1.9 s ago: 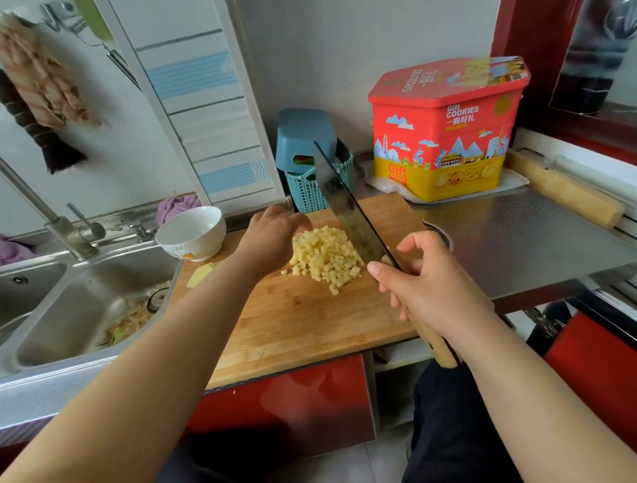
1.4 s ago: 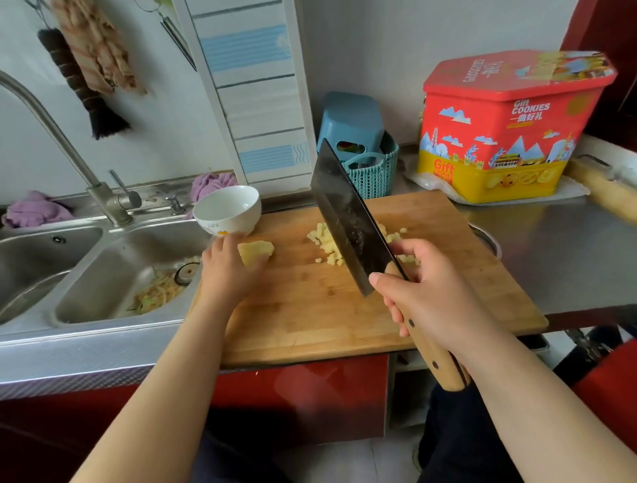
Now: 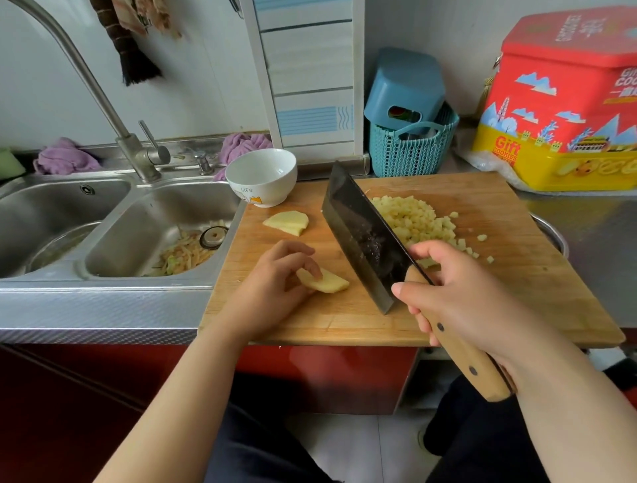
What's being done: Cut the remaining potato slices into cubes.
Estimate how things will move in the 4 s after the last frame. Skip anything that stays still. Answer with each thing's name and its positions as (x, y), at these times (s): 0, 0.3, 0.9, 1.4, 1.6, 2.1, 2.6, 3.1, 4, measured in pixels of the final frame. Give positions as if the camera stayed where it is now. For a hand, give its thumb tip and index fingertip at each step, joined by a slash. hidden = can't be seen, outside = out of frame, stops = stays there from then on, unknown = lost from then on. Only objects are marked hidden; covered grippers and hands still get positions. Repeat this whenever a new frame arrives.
cleaver with wooden handle: (400, 274) (384, 280) (374, 261) (366, 258) (359, 255) (352, 258) (365, 248) (347, 258) (347, 260)
potato slice: (322, 281) (320, 285) (325, 284) (333, 286) (334, 286) (331, 288) (328, 288) stops
left hand: (314, 291)/(322, 278) (344, 303)/(317, 268) (341, 294)/(317, 276) (326, 277)/(323, 278) (326, 277)/(324, 277) (327, 278)/(323, 279) (322, 278)/(321, 279) (321, 279)/(318, 279) (316, 279)/(312, 281)
right hand: (391, 286)/(397, 241) (377, 290)/(374, 261) (375, 269)/(374, 264) (378, 261)/(376, 262) (370, 255)/(370, 256) (365, 265)/(369, 272) (370, 255)/(381, 264) (358, 261)/(366, 271) (354, 262)/(364, 269)

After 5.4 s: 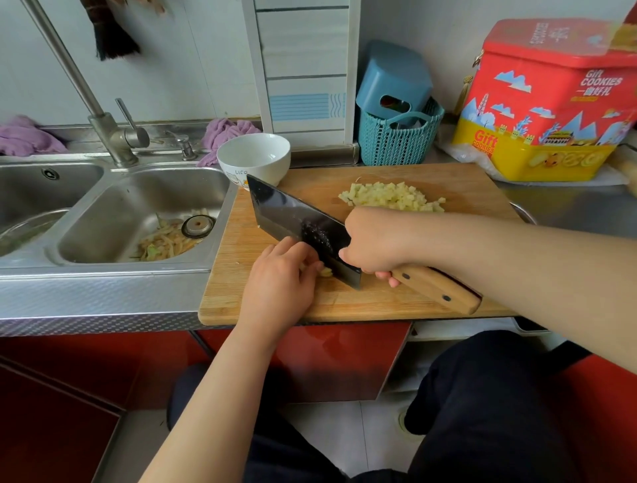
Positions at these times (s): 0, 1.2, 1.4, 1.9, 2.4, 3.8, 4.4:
cleaver with wooden handle: (343, 245) (337, 240) (336, 243) (346, 249) (343, 262) (347, 236) (331, 246)
left hand: (317, 263)/(313, 264) (309, 262)/(305, 267) (309, 261)/(306, 266) (289, 185)/(291, 178) (335, 215)/(320, 229) (246, 181)/(256, 174) (300, 266)/(298, 265)
right hand: (352, 249)/(363, 260) (343, 243)/(350, 251) (347, 250)/(352, 255) (336, 251)/(353, 256) (333, 276)/(332, 247) (341, 232)/(346, 239) (325, 233)/(333, 250)

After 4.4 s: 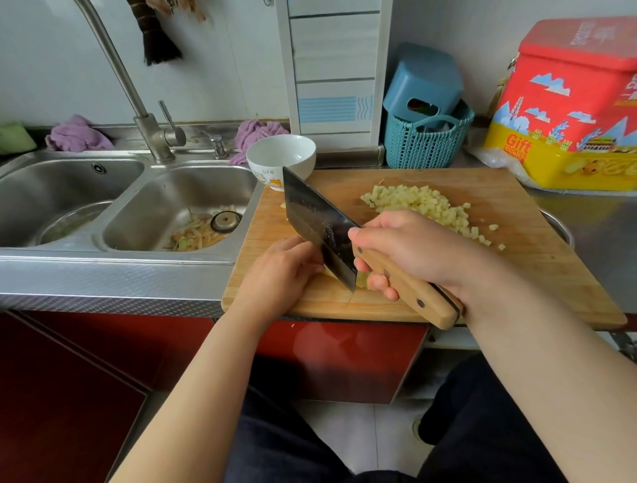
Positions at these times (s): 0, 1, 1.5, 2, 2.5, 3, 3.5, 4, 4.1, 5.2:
cleaver with wooden handle: (348, 245) (353, 241) (360, 250) (354, 276) (430, 238) (441, 239) (446, 239) (439, 238) (443, 240) (433, 223)
potato slice: (333, 276) (340, 276) (349, 272) (392, 264) (373, 271) (365, 271) (367, 265) (372, 259) stops
left hand: (319, 264)/(317, 262) (322, 266)/(321, 262) (261, 196)/(283, 167) (321, 185)/(347, 191) (396, 309)/(371, 223) (361, 303)/(383, 256) (355, 280)/(379, 258) (374, 265)/(359, 247) (376, 261)/(356, 246) (378, 262)/(373, 257)
right hand: (343, 232)/(350, 249) (352, 230)/(360, 243) (356, 254)/(365, 256) (344, 295)/(353, 280) (428, 241)/(433, 230) (441, 235)/(442, 225) (447, 233)/(449, 226) (439, 232)/(439, 222) (442, 229)/(442, 221) (433, 209)/(425, 220)

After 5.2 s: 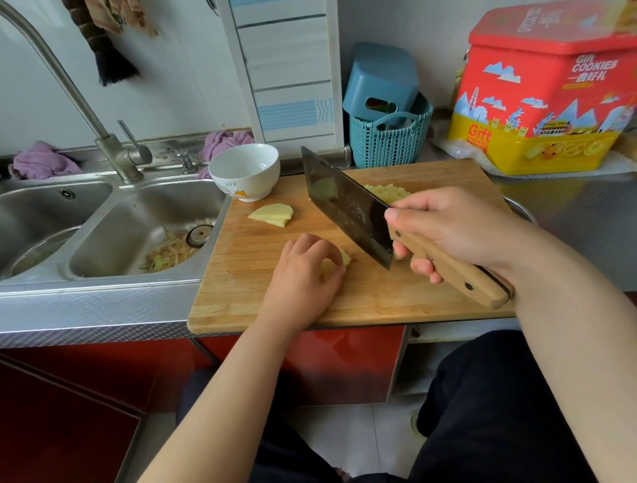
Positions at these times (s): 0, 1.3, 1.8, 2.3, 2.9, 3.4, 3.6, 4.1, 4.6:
cleaver with wooden handle: (383, 224) (372, 241) (380, 230) (364, 248) (373, 243) (372, 245) (370, 249) (378, 244) (360, 251)
potato slice: (335, 260) (326, 260) (335, 260) (336, 265) (336, 272) (328, 272) (327, 273) (322, 275) (321, 284)
left hand: (343, 266)/(337, 262) (339, 255)/(331, 257) (338, 259)/(335, 257) (334, 264)/(334, 260) (333, 267)/(327, 265) (334, 270)/(327, 267) (330, 270)/(327, 267) (327, 271)/(324, 269) (328, 275)/(326, 272)
right hand: (381, 211)/(376, 222) (371, 241)/(377, 238) (389, 235)/(401, 254) (378, 247)/(389, 256) (386, 244)/(403, 264) (385, 246)/(397, 259) (383, 248)/(395, 262) (387, 247)/(403, 264) (373, 250)/(385, 265)

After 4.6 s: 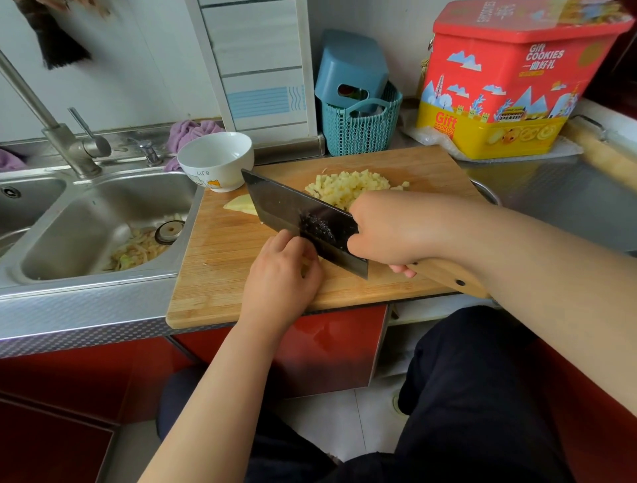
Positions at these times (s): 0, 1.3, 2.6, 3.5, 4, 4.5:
cleaver with wooden handle: (343, 232) (343, 234) (329, 235) (312, 243) (303, 239) (332, 227)
potato slice: (305, 269) (298, 271) (297, 270) (291, 277) (291, 278) (295, 272)
left hand: (312, 260)/(309, 257) (310, 261)/(303, 264) (294, 274)/(292, 269) (282, 282)/(282, 280) (283, 277)/(280, 272) (304, 269)/(293, 242)
right hand: (356, 230)/(368, 244) (356, 236)/(369, 250) (340, 237)/(356, 252) (324, 242)/(341, 257) (316, 241)/(329, 255) (337, 237)/(340, 247)

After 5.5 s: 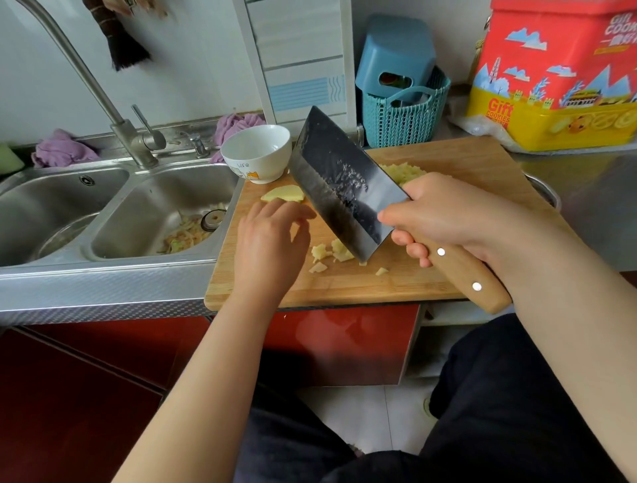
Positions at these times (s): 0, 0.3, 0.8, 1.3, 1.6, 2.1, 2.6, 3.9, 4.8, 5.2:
cleaver with wooden handle: (378, 204) (362, 236) (415, 225) (448, 186) (458, 156) (458, 204) (481, 208) (392, 214) (386, 209) (374, 213)
potato slice: (333, 254) (316, 269) hidden hidden hidden hidden hidden hidden hidden hidden
stacked potato slices: (284, 194) (284, 194) (284, 194) (284, 194) (284, 194) (284, 194) hidden (289, 197) (315, 238) (338, 252)
pile of diced potato: (401, 174) (401, 174) (401, 174) (389, 210) (403, 177) stops
left hand: (298, 225)/(309, 215) (253, 223)/(263, 191) (259, 205)/(261, 172) (280, 198)/(281, 170) (276, 169)/(277, 141) (461, 184)/(483, 162) (407, 166)/(413, 157) (295, 208)/(286, 175) (320, 260)/(305, 214) (348, 259)/(331, 204)
right hand: (383, 219)/(385, 222) (370, 248)/(375, 252) (421, 227)/(428, 233) (446, 192)/(461, 201) (458, 183)/(449, 179) (485, 236)/(499, 202) (502, 253)/(524, 219) (385, 213)/(398, 213) (380, 211)/(397, 218) (366, 213)/(386, 215)

